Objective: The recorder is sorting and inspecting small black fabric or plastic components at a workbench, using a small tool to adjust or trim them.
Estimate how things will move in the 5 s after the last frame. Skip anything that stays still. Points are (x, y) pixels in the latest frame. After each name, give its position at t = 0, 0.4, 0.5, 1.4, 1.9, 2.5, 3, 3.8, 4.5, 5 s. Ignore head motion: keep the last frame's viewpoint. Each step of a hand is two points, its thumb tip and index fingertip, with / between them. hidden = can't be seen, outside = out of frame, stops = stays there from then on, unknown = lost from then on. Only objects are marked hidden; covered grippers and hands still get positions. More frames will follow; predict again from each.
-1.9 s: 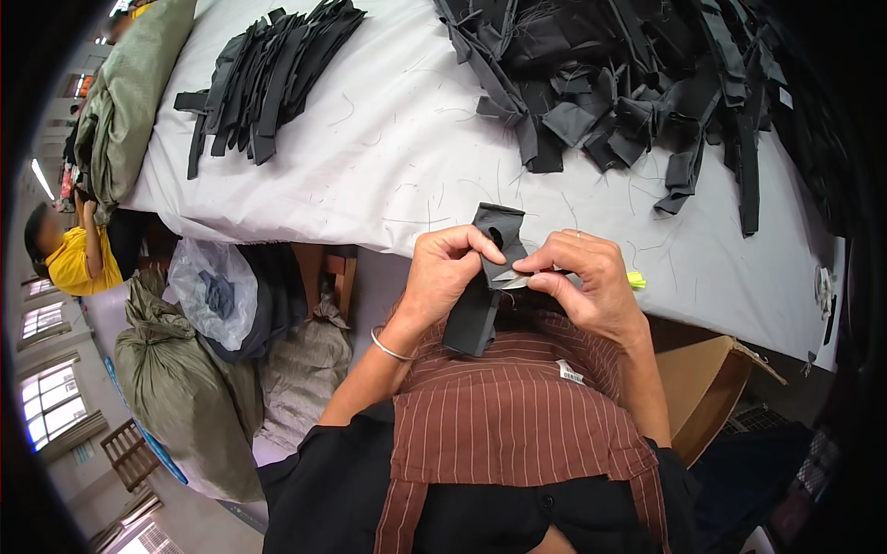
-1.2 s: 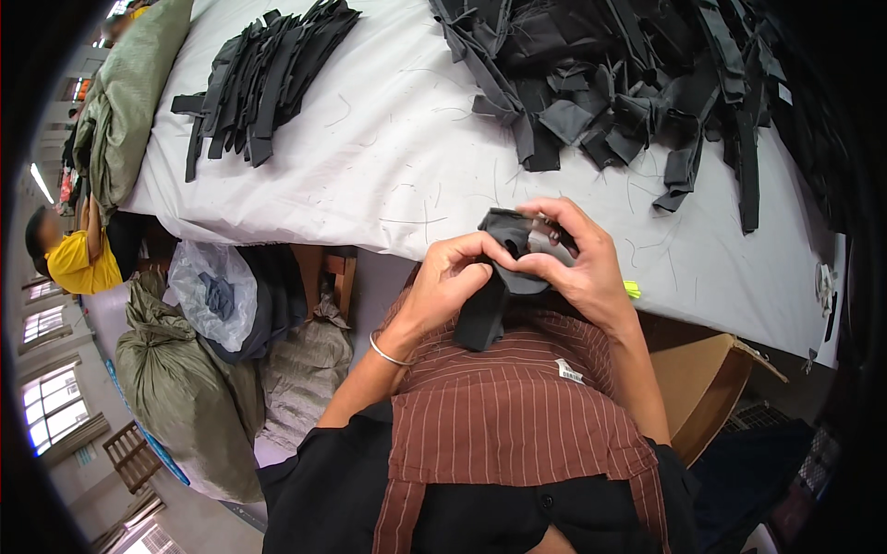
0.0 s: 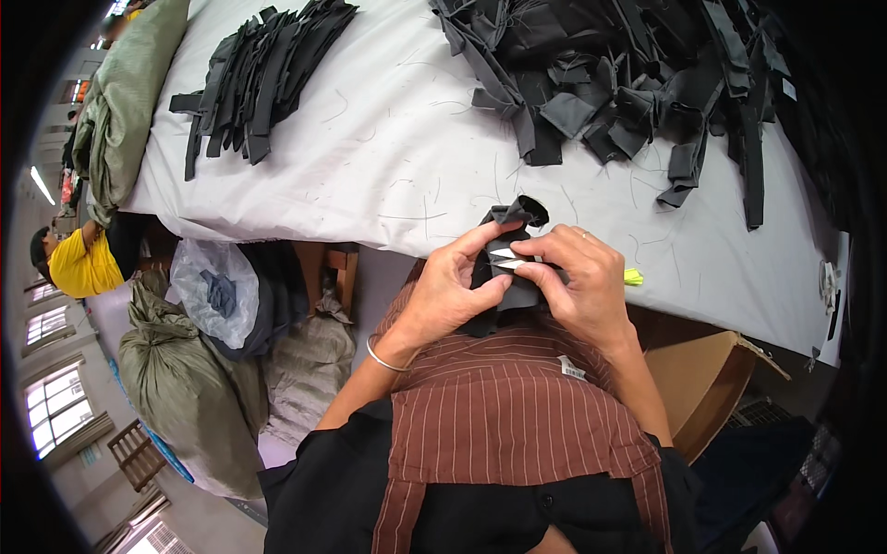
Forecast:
black fabric strap: (504, 270) (503, 272) (503, 272) (481, 257) (481, 254) (480, 252) (483, 254) (528, 245) (509, 270) (510, 265)
thread snips with neon yellow cord: (524, 260) (519, 261) (519, 261) (538, 272) (538, 260) (539, 257) (534, 260) (595, 184) (551, 274) (573, 241)
left hand: (507, 282)/(511, 218) (504, 286)/(511, 224) (503, 287)/(510, 224) (488, 262)/(491, 217) (486, 260)/(490, 215) (486, 259)/(488, 211) (489, 263)/(496, 218) (524, 293)/(510, 212) (501, 235)/(518, 239) (495, 238)/(503, 252)
right hand: (521, 266)/(526, 253) (517, 265)/(522, 255) (517, 265)/(523, 254) (536, 272)/(538, 266) (529, 263)/(533, 255) (530, 260)/(531, 253) (527, 262)/(534, 254) (557, 182)/(565, 191) (544, 274)/(529, 247) (577, 249)/(573, 230)

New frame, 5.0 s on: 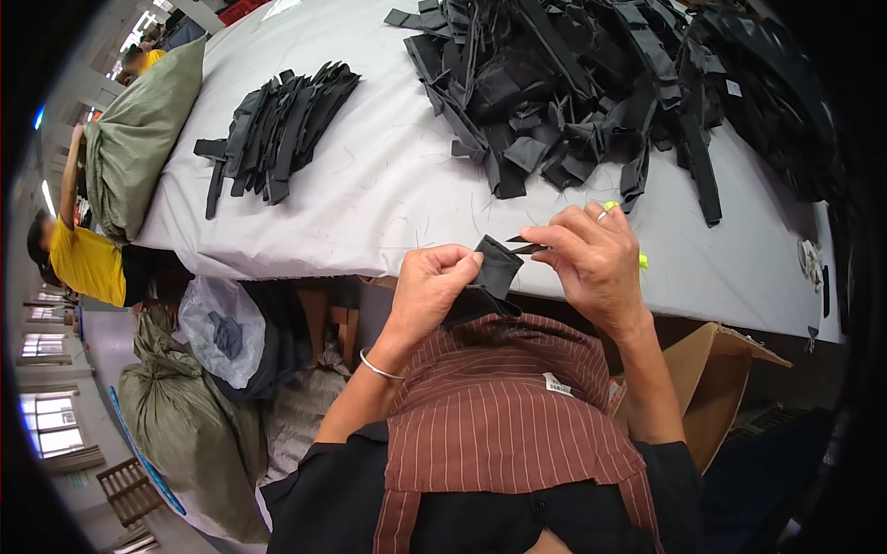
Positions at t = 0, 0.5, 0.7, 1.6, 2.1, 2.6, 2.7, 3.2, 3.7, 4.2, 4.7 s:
black fabric strap: (489, 278) (487, 286) (488, 288) (486, 292) (473, 276) (476, 271) (477, 271) (481, 271) (479, 280) (481, 280) (462, 275)
thread snips with neon yellow cord: (535, 245) (523, 253) (521, 256) (511, 259) (530, 250) (523, 248) (525, 246) (519, 244) (513, 247) (511, 250) (547, 245)
left hand: (475, 256)/(483, 268) (478, 265)/(482, 280) (478, 264)/(482, 281) (474, 271)/(478, 284) (463, 254)/(470, 270) (460, 246)/(468, 264) (461, 246)/(470, 264) (461, 245)/(471, 258) (470, 247)/(480, 252) (483, 259)/(488, 257) (463, 247)/(470, 253)
right hand: (541, 253)/(533, 234) (531, 259)/(524, 244) (530, 259)/(524, 247) (523, 262)/(516, 251) (529, 255)/(529, 240) (523, 259)/(528, 241) (522, 257)/(528, 240) (520, 255)/(526, 237) (515, 259)/(521, 240) (516, 261)/(518, 244) (526, 258)/(538, 234)

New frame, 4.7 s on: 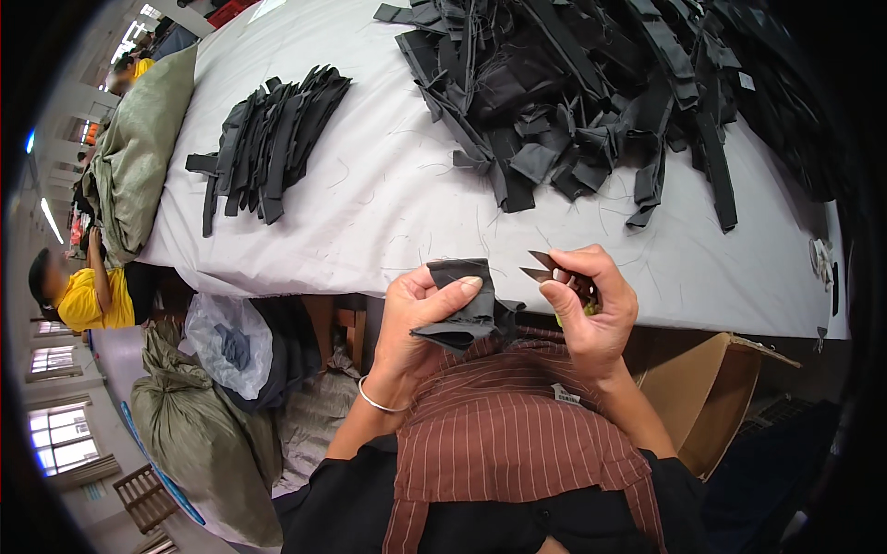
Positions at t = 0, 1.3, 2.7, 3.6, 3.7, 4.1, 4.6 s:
black fabric strap: (468, 305) (483, 323) (473, 269) (476, 267) (476, 267) (480, 263) (469, 258)
thread snips with neon yellow cord: (559, 273) (557, 271) (530, 303) (508, 301) (508, 301) (517, 273) (512, 316)
left hand: (468, 276)/(476, 279) (482, 306)/(477, 296) (480, 296)/(465, 286) (488, 297)/(474, 288) (489, 299)/(475, 288) (478, 301)/(481, 289) (463, 283)/(455, 263)
right hand: (536, 286)/(549, 262) (542, 284)/(545, 262) (523, 306)/(527, 296) (504, 308)/(510, 296) (506, 306)/(510, 296) (502, 286)/(502, 270) (497, 319)/(492, 310)

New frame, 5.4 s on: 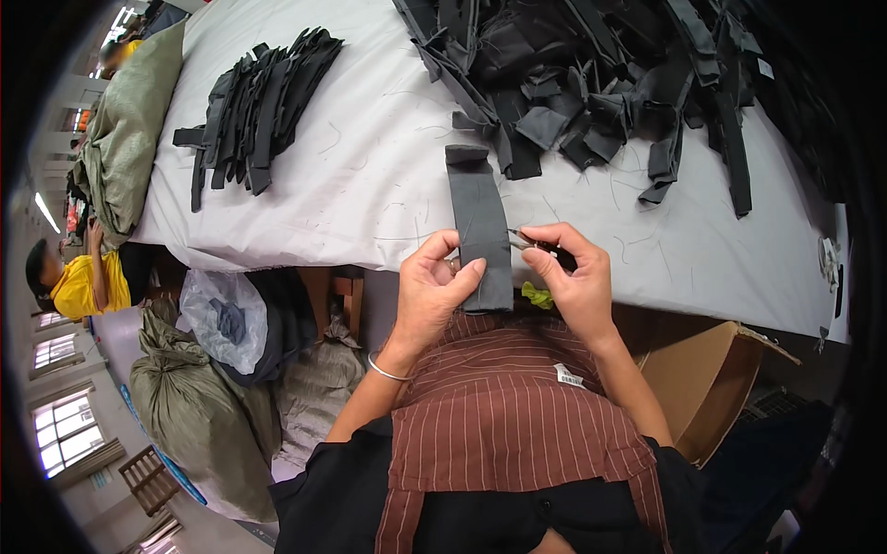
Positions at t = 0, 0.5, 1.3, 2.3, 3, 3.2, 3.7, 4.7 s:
black fabric strap: (481, 233) (482, 233) (485, 235) (502, 234) (470, 270) (467, 274) (463, 244) (475, 232)
thread snips with neon yellow cord: (541, 247) (530, 250) (534, 248) (535, 242) (516, 240) (506, 241) (515, 249) (521, 254)
left hand: (481, 262)/(477, 240) (481, 263)/(477, 247) (481, 267)/(480, 247) (509, 301)/(513, 269) (458, 234)/(482, 228) (449, 239)/(480, 243) (464, 229)/(449, 208) (483, 236)/(486, 196)
right hand: (524, 250)/(524, 236) (519, 254)/(526, 246) (523, 256)/(532, 241) (503, 243)/(518, 200) (488, 264)/(498, 217) (493, 248)/(494, 216) (490, 259)/(501, 223) (525, 256)/(531, 247)

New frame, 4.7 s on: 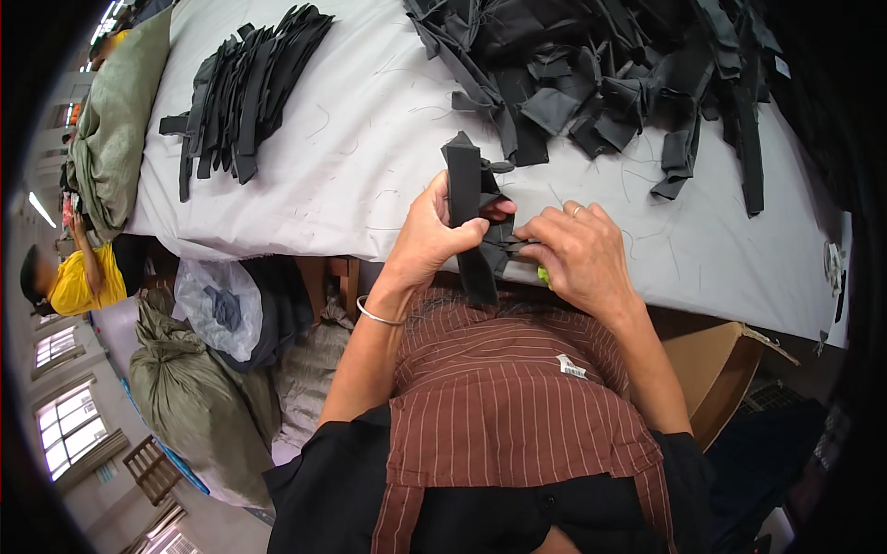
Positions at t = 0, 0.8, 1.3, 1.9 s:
thread snips with neon yellow cord: (524, 245) (524, 248) (499, 247) (503, 244)
left hand: (484, 226)/(487, 183) (475, 229)/(484, 186) (468, 231)/(477, 186) (464, 234)/(471, 186)
right hand: (528, 248)/(534, 239) (530, 250)/(535, 245) (503, 251)/(504, 244) (512, 253)/(516, 244)

